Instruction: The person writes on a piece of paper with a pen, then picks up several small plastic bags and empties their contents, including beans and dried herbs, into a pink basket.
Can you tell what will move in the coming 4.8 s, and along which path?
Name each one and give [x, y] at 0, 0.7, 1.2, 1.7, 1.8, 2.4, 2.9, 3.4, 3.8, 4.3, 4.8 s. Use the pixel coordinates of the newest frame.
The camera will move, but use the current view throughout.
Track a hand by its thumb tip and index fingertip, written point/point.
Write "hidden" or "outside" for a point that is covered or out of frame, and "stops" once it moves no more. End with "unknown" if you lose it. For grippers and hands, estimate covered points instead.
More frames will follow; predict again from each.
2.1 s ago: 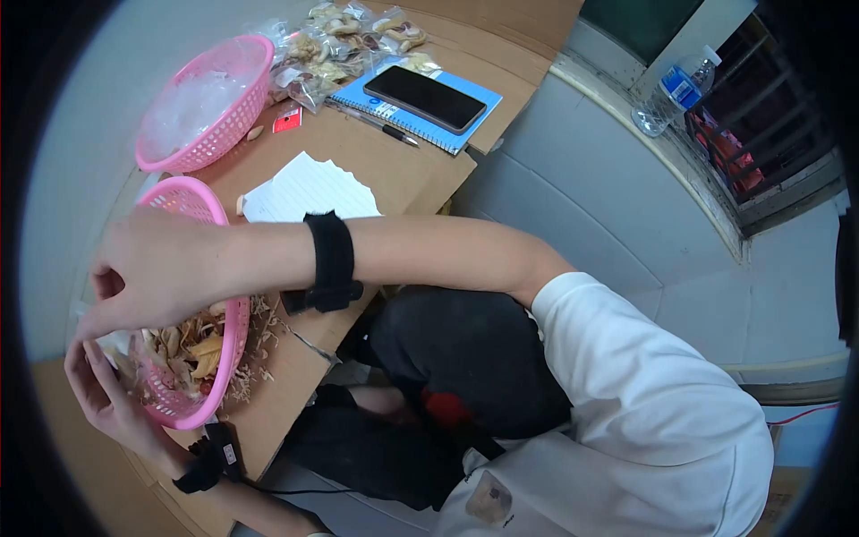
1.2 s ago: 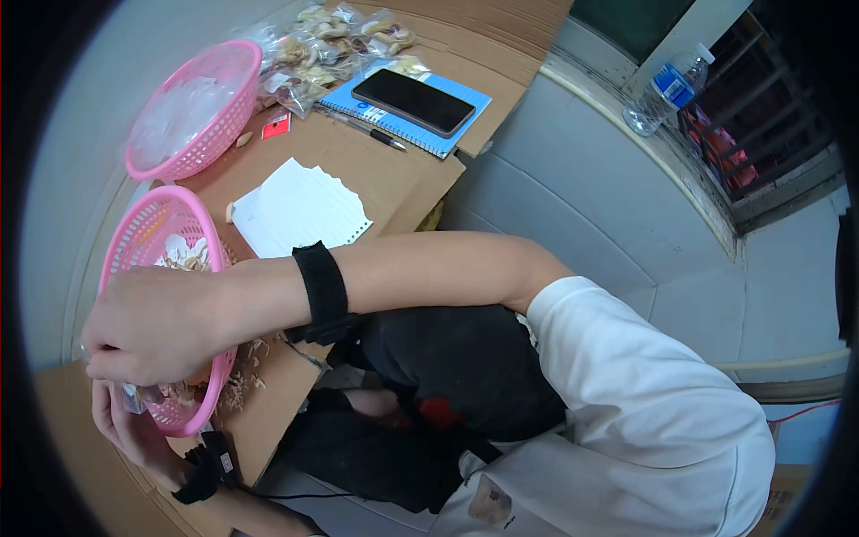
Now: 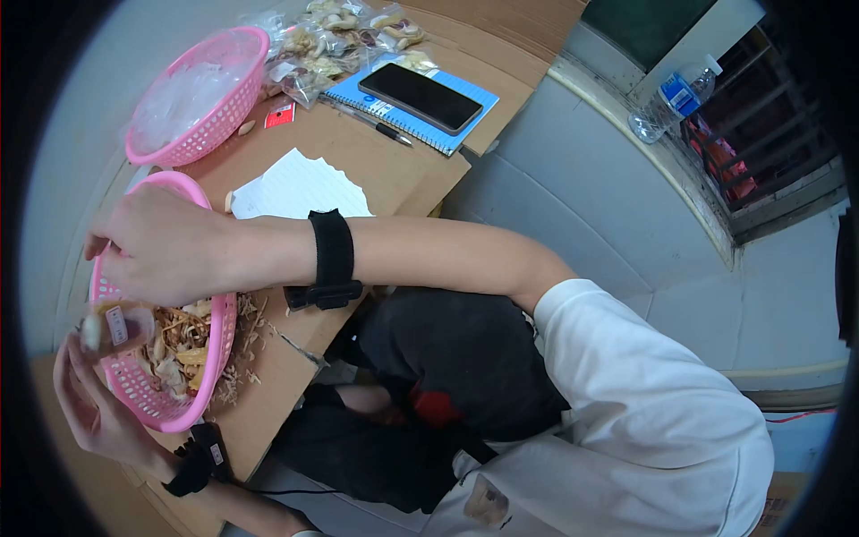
small clear plastic bag of dried herbs: [117, 326] [83, 353] [81, 348] [64, 324] [58, 327] hidden hidden hidden hidden hidden hidden
small clear plastic bag of dried herbs: [299, 85] [299, 85] [299, 85] [299, 85] [299, 85] [291, 73] [285, 63] [41, 306] [93, 346] [110, 378] [121, 373]
left hand: [71, 357]/[61, 339] [58, 378]/[40, 328] [56, 404]/[42, 333] [76, 361]/[70, 346] [68, 367]/[58, 351] unknown
right hand: [104, 291]/[98, 262] [97, 323]/[95, 328] [78, 308]/[73, 299] [84, 308]/[89, 294] [100, 322]/[108, 317] [162, 58]/[158, 83] [289, 62]/[317, 55] [83, 299]/[74, 254] [111, 329]/[105, 313] [121, 401]/[120, 363] [123, 377]/[133, 356]

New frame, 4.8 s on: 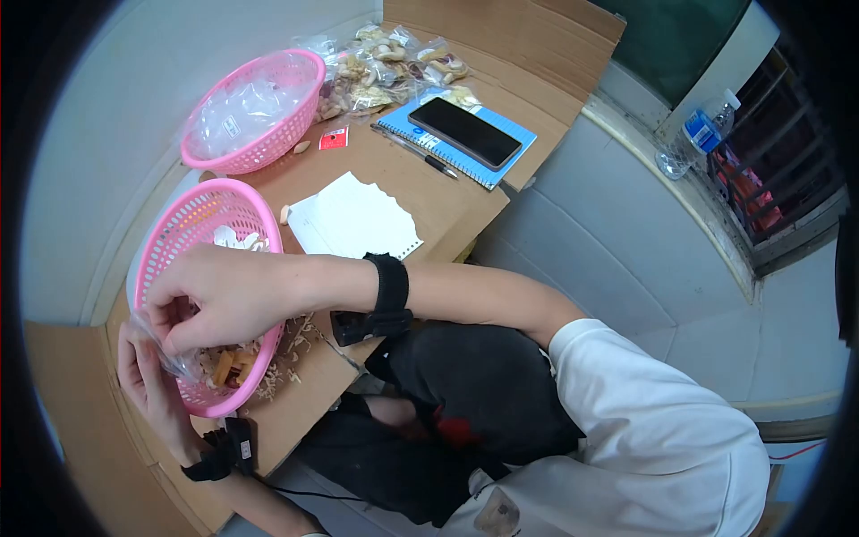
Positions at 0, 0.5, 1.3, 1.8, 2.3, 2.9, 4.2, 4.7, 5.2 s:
small clear plastic bag of dried herbs: [172, 354] [157, 325] [171, 317] [172, 346] [168, 338] [161, 323] [162, 337] [139, 315] [143, 311]
left hand: [133, 336]/[148, 329] [137, 338]/[147, 358] [121, 333]/[124, 323] [132, 337]/[131, 325] [137, 341]/[127, 328] [145, 341]/[131, 320] [144, 321]/[135, 301] [144, 324]/[141, 302] [130, 324]/[122, 309]
right hand: [175, 358]/[186, 340] [174, 300]/[175, 274] [173, 254]/[169, 242] [147, 315]/[159, 308] [157, 322]/[167, 293] [158, 321]/[164, 294] [162, 311]/[169, 291] [159, 295]/[160, 283] [145, 302]/[158, 281]

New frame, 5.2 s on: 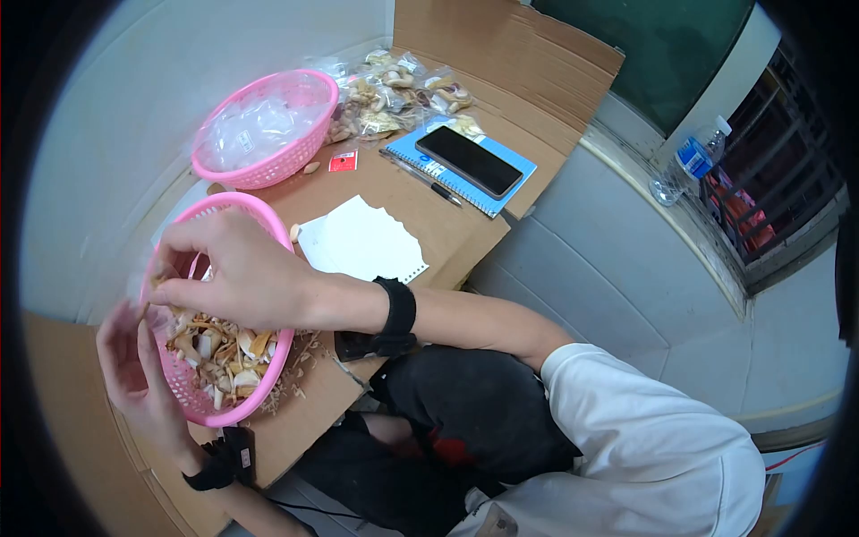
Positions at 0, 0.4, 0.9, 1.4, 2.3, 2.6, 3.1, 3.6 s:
small clear plastic bag of dried herbs: [156, 314] [150, 291] [188, 299] [158, 291] hidden hidden hidden hidden
small clear plastic bag of dried herbs: [448, 95] [448, 95] [448, 95] [448, 95] [448, 95] [439, 92] [357, 37] [196, 285]
left hand: [137, 326]/[130, 310] [154, 328]/[133, 295] [143, 321]/[124, 286] [137, 335]/[144, 321] [117, 324]/[129, 321] [121, 323]/[132, 320] [117, 327]/[133, 327] [116, 340]/[125, 318]
right hand: [161, 305]/[174, 286] [177, 300]/[193, 289] [182, 258]/[195, 253] [165, 281]/[162, 280] [233, 130]/[241, 153] [440, 80]/[451, 73] [366, 57]/[376, 40] [204, 283]/[201, 268]

